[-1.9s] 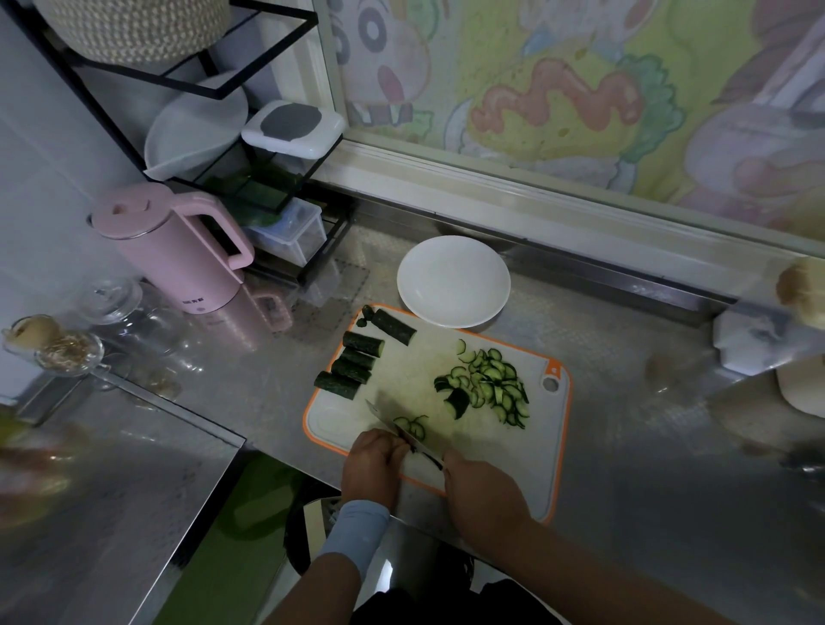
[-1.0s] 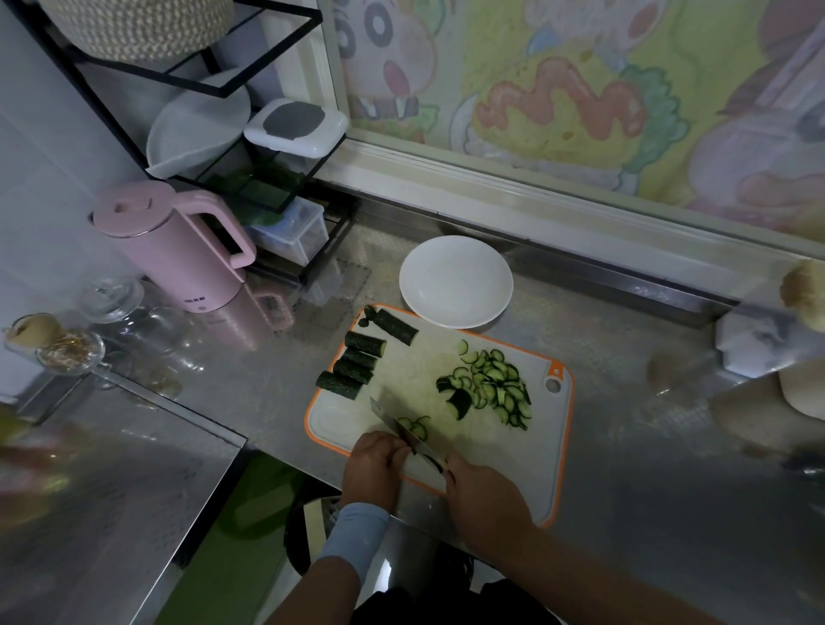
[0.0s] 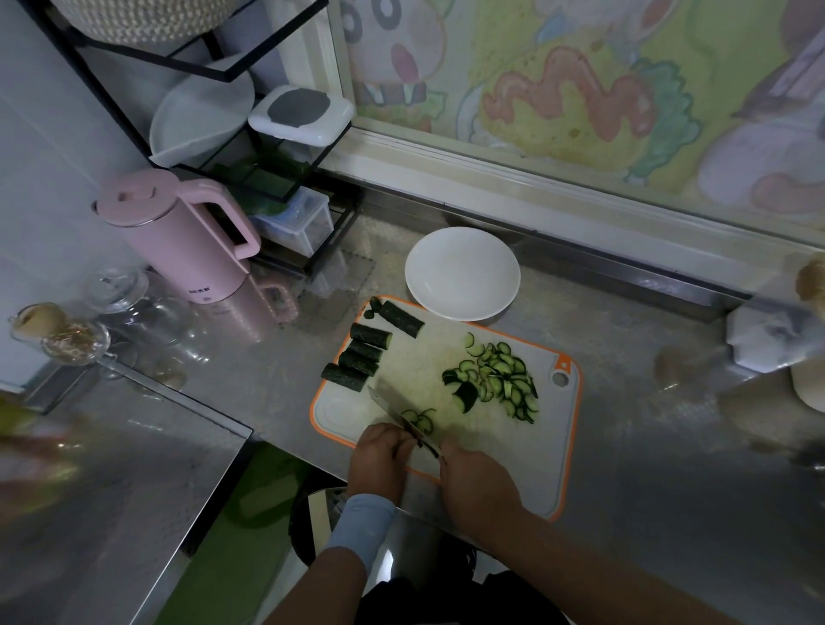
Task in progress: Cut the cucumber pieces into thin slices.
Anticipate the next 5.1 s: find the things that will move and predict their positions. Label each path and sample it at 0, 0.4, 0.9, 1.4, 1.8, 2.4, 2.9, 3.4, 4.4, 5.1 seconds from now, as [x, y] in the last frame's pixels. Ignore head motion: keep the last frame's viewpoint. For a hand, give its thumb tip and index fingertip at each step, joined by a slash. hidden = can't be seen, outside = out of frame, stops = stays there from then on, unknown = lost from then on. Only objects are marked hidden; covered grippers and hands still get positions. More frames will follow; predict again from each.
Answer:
kitchen cleaver with black handle: [407, 427] [402, 415] [471, 357] [486, 339] [435, 365] [453, 398] [462, 391] [466, 389] [478, 367] [461, 379]
left hand: [410, 443]/[409, 445] [411, 448]/[410, 444] [451, 379]/[450, 369] [462, 388]/[488, 369] [375, 303]/[383, 303] [451, 369]/[447, 363] [445, 394]/[437, 379] [376, 346]/[388, 344] [433, 404]/[436, 384] [429, 419]/[414, 405]
right hand: [446, 498]/[446, 474] [434, 459]/[442, 448] [492, 384]/[499, 406] [499, 376]/[500, 392] [481, 386]/[481, 387] [475, 419]/[481, 402] [490, 406]/[495, 394] [501, 405]/[507, 406] [504, 400]/[500, 406] [488, 406]/[487, 412]

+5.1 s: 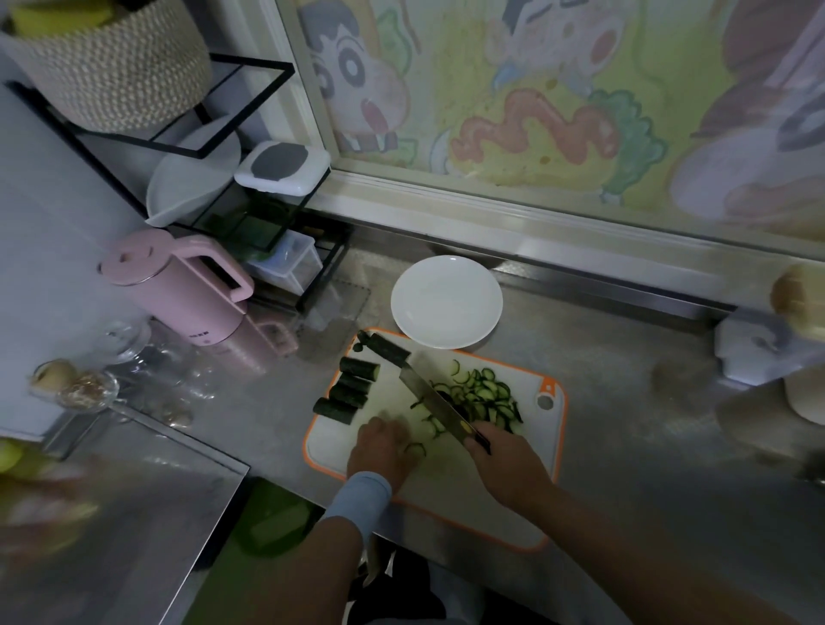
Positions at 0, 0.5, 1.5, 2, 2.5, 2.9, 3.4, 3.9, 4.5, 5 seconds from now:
kitchen cleaver with black handle: [441, 410] [472, 399] [489, 386] [490, 386] [486, 383] [481, 378] [475, 372] [534, 385] [535, 392] [516, 408]
left hand: [415, 449]/[402, 435] [449, 445]/[447, 433] [460, 432]/[458, 402] [461, 422]/[454, 403] [471, 412]/[469, 406] [464, 395]/[464, 400] [445, 426]/[433, 398] [468, 385]/[466, 372] [484, 416]/[467, 362] [484, 399]/[479, 374]
right hand: [467, 436]/[467, 442] [499, 434]/[495, 434] [510, 426]/[507, 433] [510, 424]/[508, 428] [508, 420]/[505, 423] [503, 413]/[500, 417] [495, 408]/[490, 407] [551, 421]/[549, 430] [548, 432]/[546, 443] [531, 443]/[537, 459]

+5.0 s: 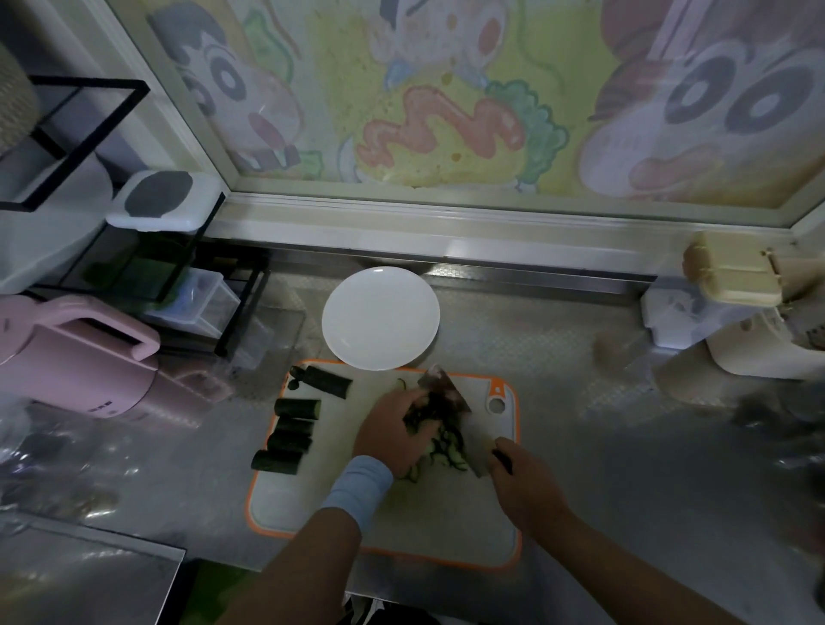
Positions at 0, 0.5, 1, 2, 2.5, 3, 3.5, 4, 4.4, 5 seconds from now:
kitchen cleaver with black handle: [467, 423] [472, 388] [489, 355] [400, 387] [327, 451] [346, 463] [373, 480] [367, 495] stops
dark green cucumber piece: [275, 461] [275, 461] [275, 461] [275, 461] [287, 470] [342, 495] [360, 490] stops
pile of thin cucumber slices: [438, 428] [420, 436] stops
left hand: [433, 420]/[425, 393] [409, 389]/[420, 375] [441, 380]/[452, 376] [327, 429]/[347, 409] [268, 477]/[268, 461] [340, 510]/[327, 505] [351, 509]/[355, 491] [355, 501]/[364, 481] stops
right hand: [488, 456]/[496, 474] [500, 417]/[508, 431] [514, 389]/[504, 399] [428, 417]/[432, 429] [351, 476]/[356, 489] [380, 494]/[379, 485] [407, 518]/[405, 501] [404, 536]/[398, 511] [413, 538]/[403, 513] [410, 529]/[400, 505]

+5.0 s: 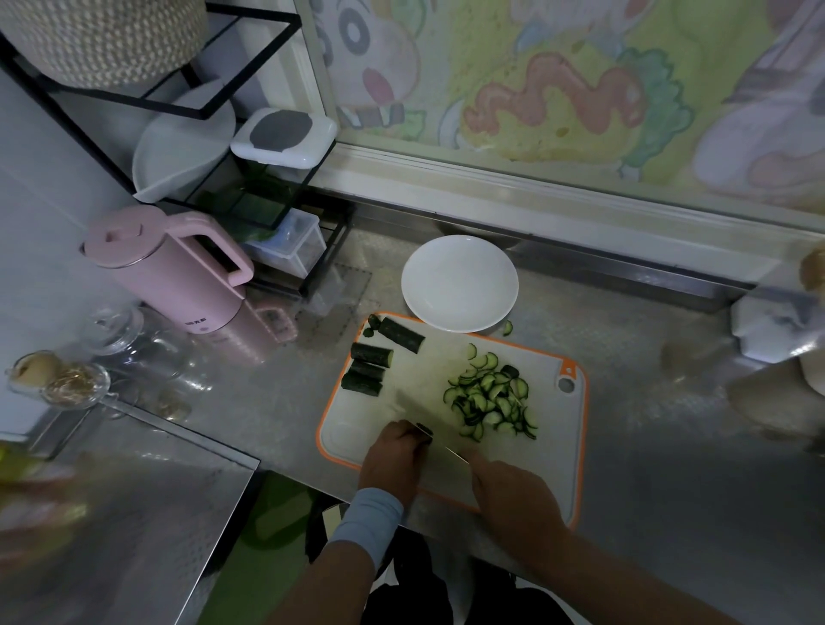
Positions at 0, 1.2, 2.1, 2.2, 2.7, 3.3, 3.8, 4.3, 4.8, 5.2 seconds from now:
kitchen cleaver with black handle: [436, 439] [424, 429] [414, 417] [425, 425] [415, 422] [420, 427] [429, 437] [406, 420] [419, 430] [417, 429]
left hand: [423, 442]/[429, 432] [425, 450]/[428, 447] [423, 445]/[427, 438] [423, 440]/[427, 434] [423, 447]/[427, 441] [423, 450]/[424, 444] [421, 444]/[425, 442] [421, 451]/[424, 449] [421, 447]/[422, 445] [421, 441]/[423, 442]
right hand: [478, 479]/[466, 456] [459, 465]/[450, 452] [457, 463]/[450, 450] [468, 473]/[457, 458] [455, 464]/[444, 442] [460, 463]/[449, 447] [471, 481]/[460, 460] [452, 452]/[440, 432] [463, 475]/[456, 462] [459, 482]/[450, 462]

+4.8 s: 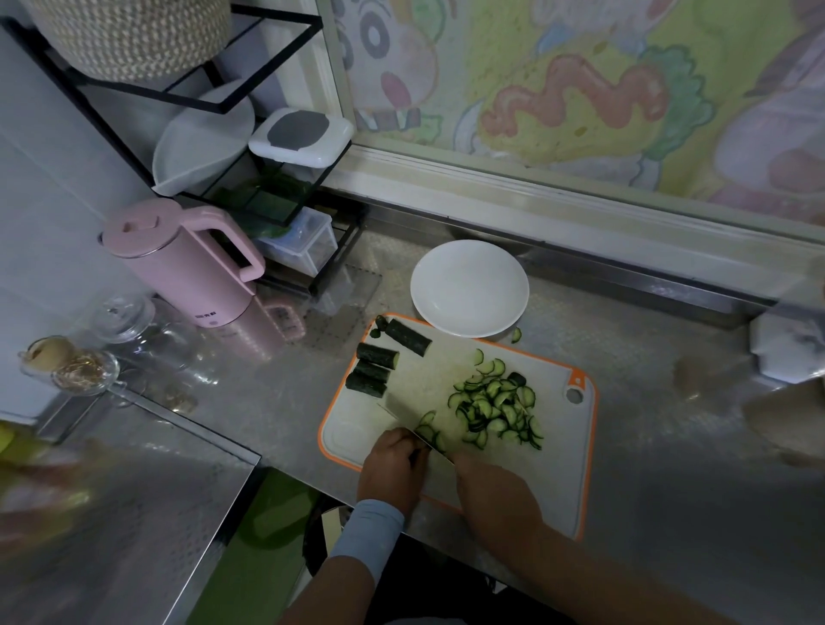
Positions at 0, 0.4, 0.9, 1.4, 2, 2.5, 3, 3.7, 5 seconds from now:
kitchen cleaver with black handle: [421, 433] [420, 433] [409, 422] [427, 440] [424, 441] [397, 421] [425, 447] [425, 445] [402, 433]
right hand: [465, 482]/[458, 468] [460, 489]/[452, 467] [449, 457]/[445, 428] [475, 493]/[466, 480] [469, 511]/[465, 489] [444, 457]/[436, 441] [474, 503]/[469, 489] [474, 516]/[473, 500] [447, 482]/[447, 468]

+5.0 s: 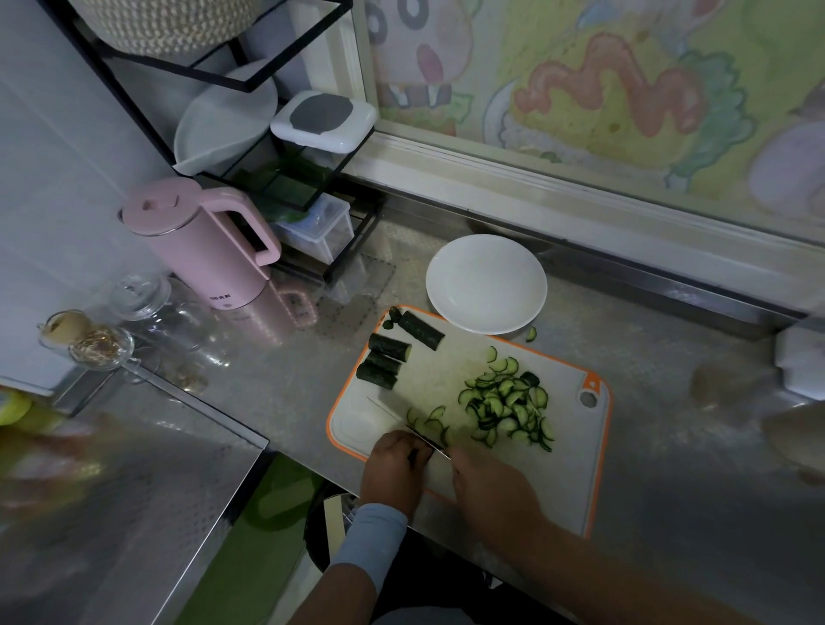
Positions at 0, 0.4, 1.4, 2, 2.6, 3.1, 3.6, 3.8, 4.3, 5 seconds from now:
kitchen cleaver with black handle: [411, 427] [405, 425] [397, 423] [397, 425] [418, 441] [409, 438] [391, 427] [406, 435] [394, 429] [405, 438]
left hand: [426, 454]/[424, 456] [427, 463]/[427, 460] [423, 455]/[420, 459] [422, 452]/[418, 458] [421, 455]/[417, 463] [422, 458]/[418, 468] [421, 466]/[418, 473] [420, 459]/[417, 466] [419, 467]/[418, 471] [419, 474]/[419, 473]
right hand: [454, 478]/[455, 465] [451, 477]/[444, 466] [445, 470]/[436, 444] [443, 463]/[432, 437] [472, 523]/[465, 489] [464, 523]/[458, 490] [440, 462]/[428, 443] [457, 512]/[448, 481] [443, 468]/[431, 445] [454, 499]/[447, 471]

